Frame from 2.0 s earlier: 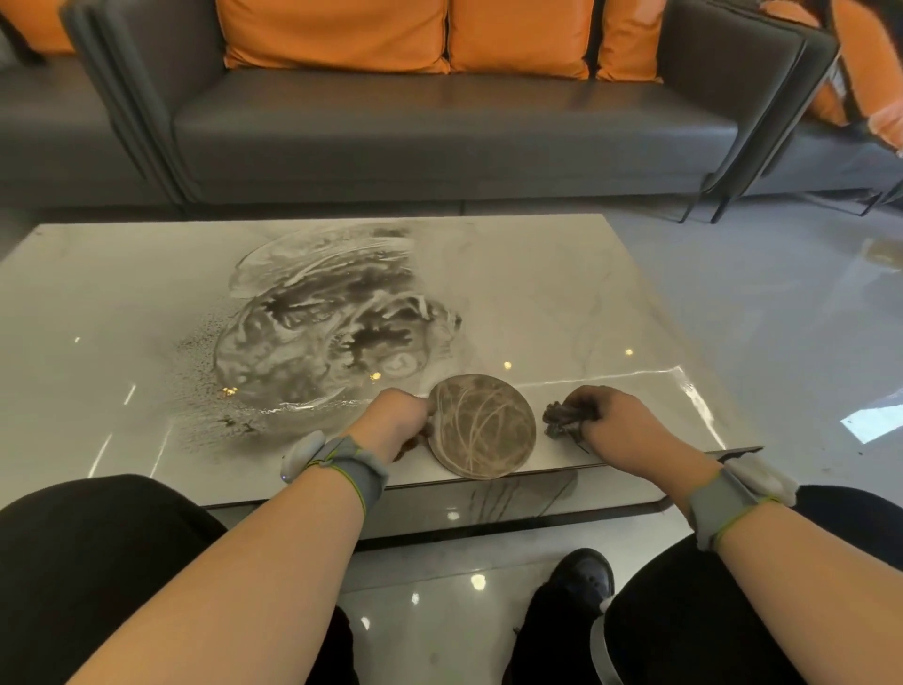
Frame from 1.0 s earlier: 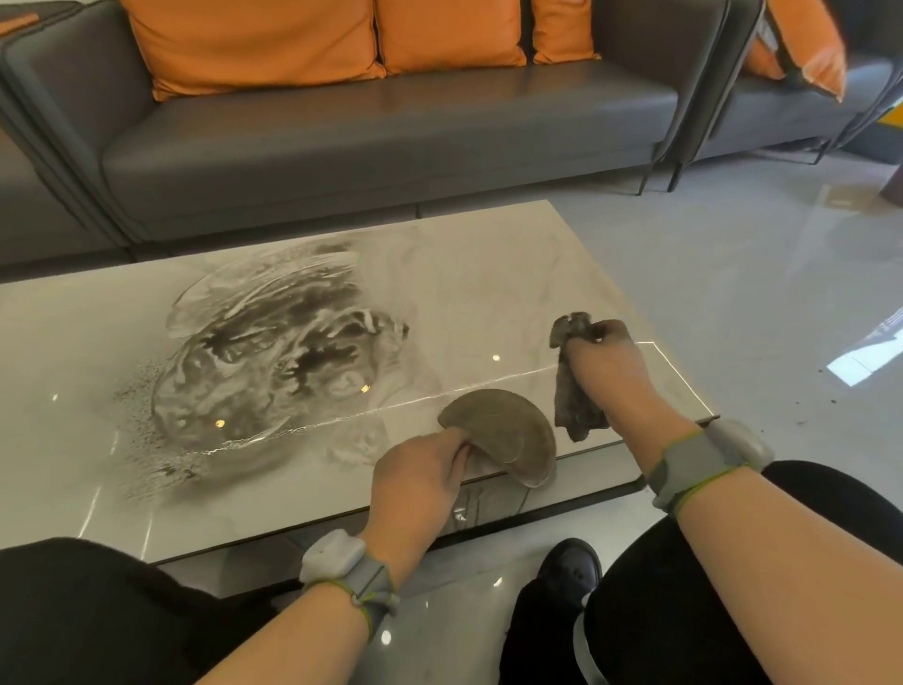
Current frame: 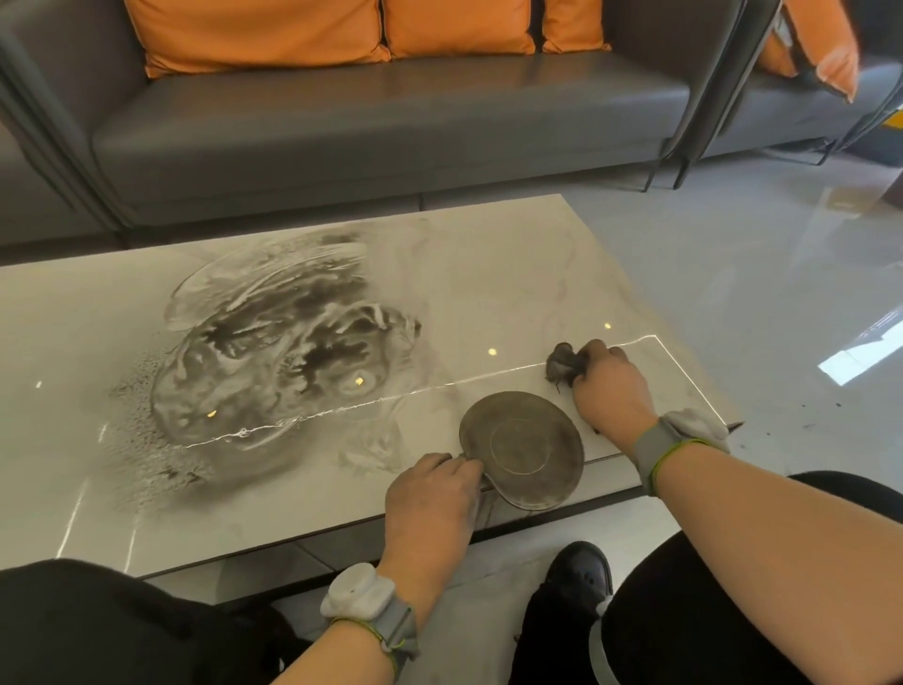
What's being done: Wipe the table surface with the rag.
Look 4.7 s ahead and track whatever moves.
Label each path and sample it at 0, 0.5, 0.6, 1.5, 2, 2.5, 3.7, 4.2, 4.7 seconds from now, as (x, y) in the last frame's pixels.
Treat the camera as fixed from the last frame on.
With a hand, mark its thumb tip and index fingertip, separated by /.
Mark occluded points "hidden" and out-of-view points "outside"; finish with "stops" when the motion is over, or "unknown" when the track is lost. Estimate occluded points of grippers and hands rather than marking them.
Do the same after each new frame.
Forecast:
round dark coaster: (522, 449) (532, 361) (527, 338) (552, 177) (531, 215) (534, 217) (522, 233) stops
dirty gray rag: (566, 364) (597, 298) (593, 292) (564, 252) (558, 256) (556, 257) (469, 378) (518, 412) (560, 396)
left hand: (471, 487)/(472, 497) (491, 368)/(497, 362) (487, 348)/(491, 340) (534, 155)/(536, 157) (514, 222)/(510, 226) (527, 240)/(521, 247) (388, 376)/(393, 373) (377, 445)/(385, 420) (382, 422)/(384, 406)
right hand: (587, 376)/(586, 361) (600, 289)/(600, 283) (595, 283)/(595, 278) (575, 254)/(573, 250) (571, 280)/(575, 268) (571, 288)/(575, 273) (504, 411)/(496, 397) (530, 400)/(516, 385) (565, 403)/(570, 383)

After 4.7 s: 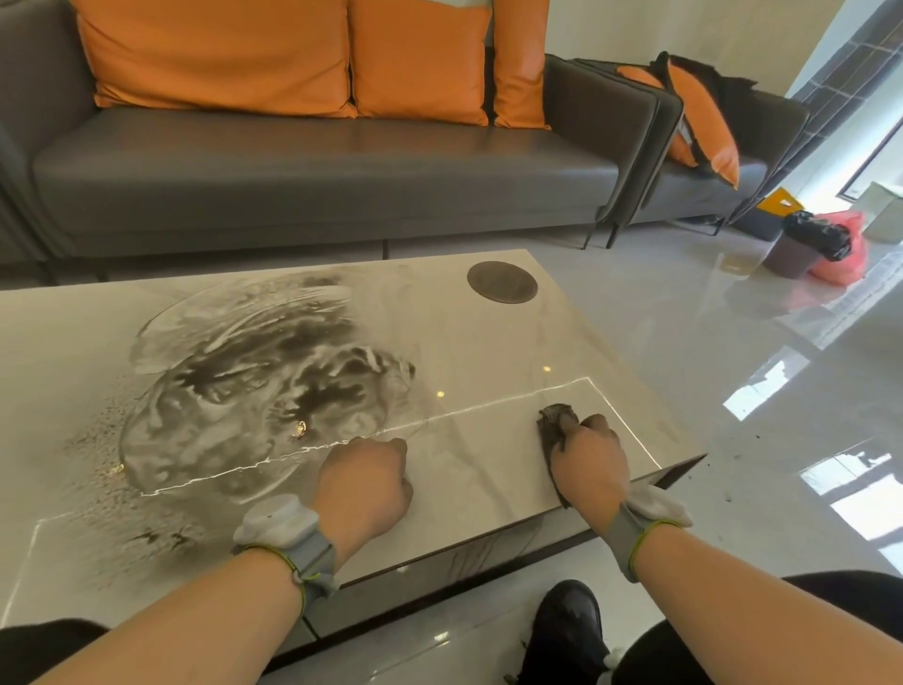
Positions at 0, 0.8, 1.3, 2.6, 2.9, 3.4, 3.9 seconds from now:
dirty gray rag: (556, 434) (467, 367) (441, 464) (417, 521) (567, 419) (618, 391) (390, 418)
left hand: (398, 465)/(395, 449) (379, 503)/(386, 490) (381, 473)/(390, 452) (386, 455)/(392, 434) (422, 459)/(435, 442) (416, 471)/(433, 455) (371, 466)/(386, 460)
right hand: (563, 440)/(563, 420) (486, 379)/(474, 359) (468, 483)/(459, 452) (416, 514)/(408, 498) (580, 426)/(577, 414) (629, 411)/(634, 399) (405, 431)/(401, 417)

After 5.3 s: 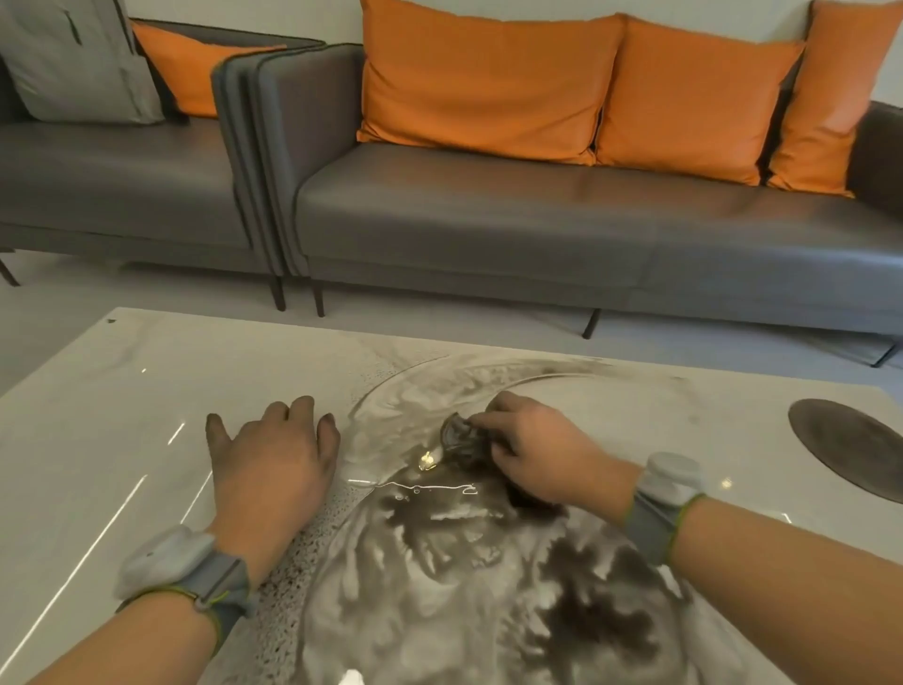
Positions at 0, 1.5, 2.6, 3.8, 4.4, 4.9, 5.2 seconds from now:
dirty gray rag: (468, 442) (458, 341) (608, 422) outside (720, 513) (497, 646) (628, 525)
left hand: (323, 425)/(301, 431) (279, 411)/(284, 421) (248, 536)/(238, 529) (187, 514)/(203, 537) (327, 592)/(312, 585) (318, 602)/(310, 590) (325, 618)/(319, 591)
right hand: (500, 445)/(475, 425) (463, 346)/(478, 347) (624, 443)/(634, 426) outside (744, 535)/(753, 523) outside/(530, 642) (663, 569)/(658, 532)

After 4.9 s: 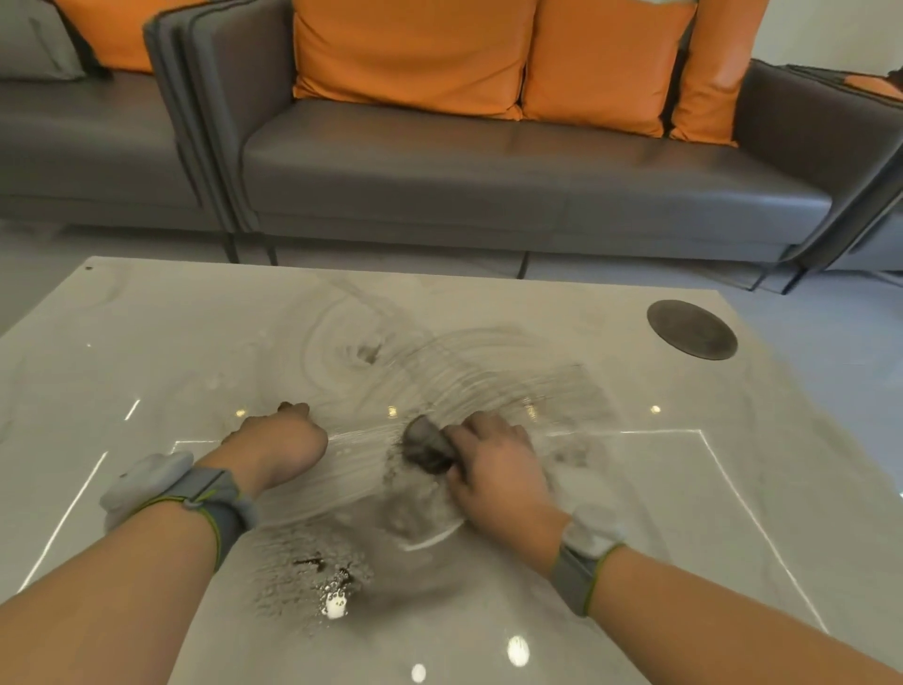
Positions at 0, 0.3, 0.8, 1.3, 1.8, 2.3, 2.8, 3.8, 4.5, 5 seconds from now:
dirty gray rag: (429, 445) (516, 374) (411, 403) (577, 440) (505, 460) (314, 541) (518, 518) (307, 497) (451, 627) (485, 610)
left hand: (307, 433)/(299, 434) (313, 440)/(306, 434) (331, 441)/(306, 418) (327, 441)/(317, 431) (306, 442)/(310, 452) (303, 423)/(308, 437) (310, 420)/(315, 426) (317, 412)/(315, 413) (317, 469)/(295, 446) (294, 515)/(243, 507)
right hand: (457, 470)/(451, 444) (537, 396)/(537, 377) (441, 426)/(430, 400) (608, 466)/(596, 436) (518, 499)/(526, 474) (356, 528)/(334, 503) (558, 522)/(526, 495) (341, 511)/(340, 492) (492, 615)/(444, 593) (526, 655)/(515, 594)

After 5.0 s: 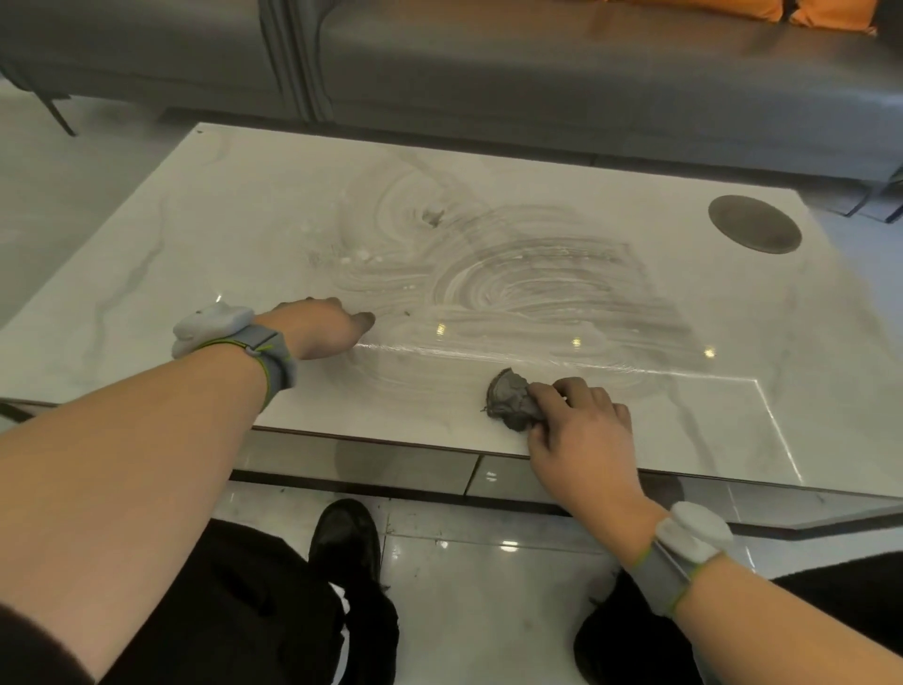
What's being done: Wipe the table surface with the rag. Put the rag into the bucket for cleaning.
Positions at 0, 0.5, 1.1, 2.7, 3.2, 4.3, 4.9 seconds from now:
dirty gray rag: (514, 400) (422, 418) outside outside outside outside outside
left hand: (372, 313)/(332, 313) (360, 309)/(337, 309) outside outside outside outside outside
right hand: (542, 429)/(539, 394) (453, 458)/(446, 419) outside outside outside outside outside

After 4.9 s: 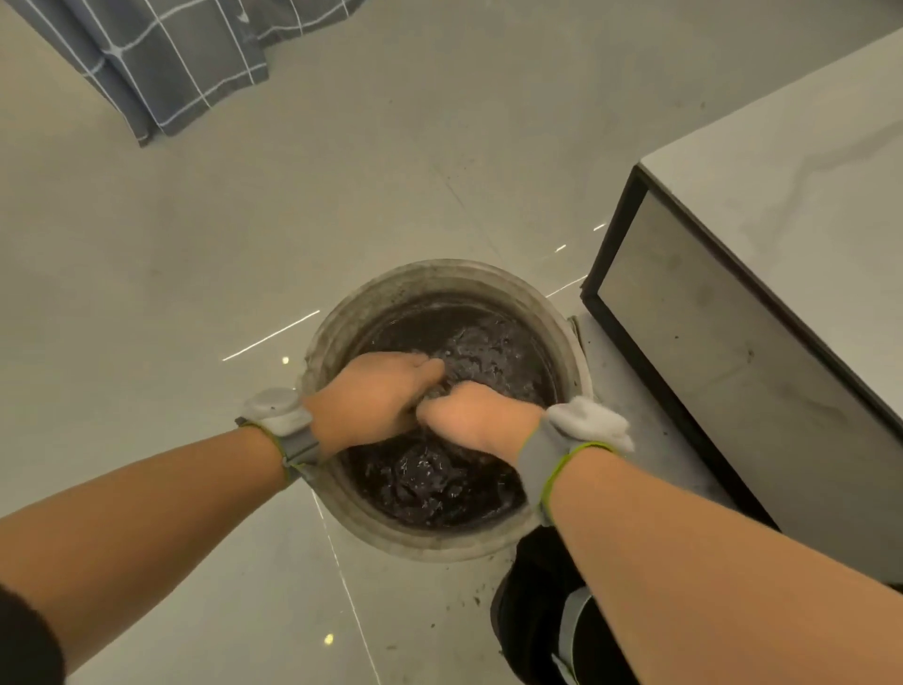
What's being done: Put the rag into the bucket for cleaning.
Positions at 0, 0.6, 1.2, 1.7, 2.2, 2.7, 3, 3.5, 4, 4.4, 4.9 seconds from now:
dirty gray rag: (430, 395) (431, 427) (432, 380) (431, 405) (452, 404) (416, 372) (421, 365) (421, 404) (389, 430) (411, 407) (434, 387)
left hand: (433, 410)/(431, 389) (441, 425)/(446, 429) (438, 393)/(429, 393) (432, 385)/(429, 374) (449, 421)/(435, 416) (437, 410)/(451, 382) (424, 385)/(430, 378) (432, 378)/(445, 354) (423, 422)/(399, 440) (450, 434)/(463, 423) (421, 378)/(421, 376)
right hand: (427, 412)/(436, 420) (467, 405)/(446, 382) (452, 386)/(449, 380) (414, 412)/(418, 414) (469, 422)/(463, 409) (449, 380)/(424, 341) (447, 372)/(435, 345) (413, 393)/(417, 408) (439, 395)/(421, 377) (435, 358)/(415, 347) (432, 393)/(458, 404)

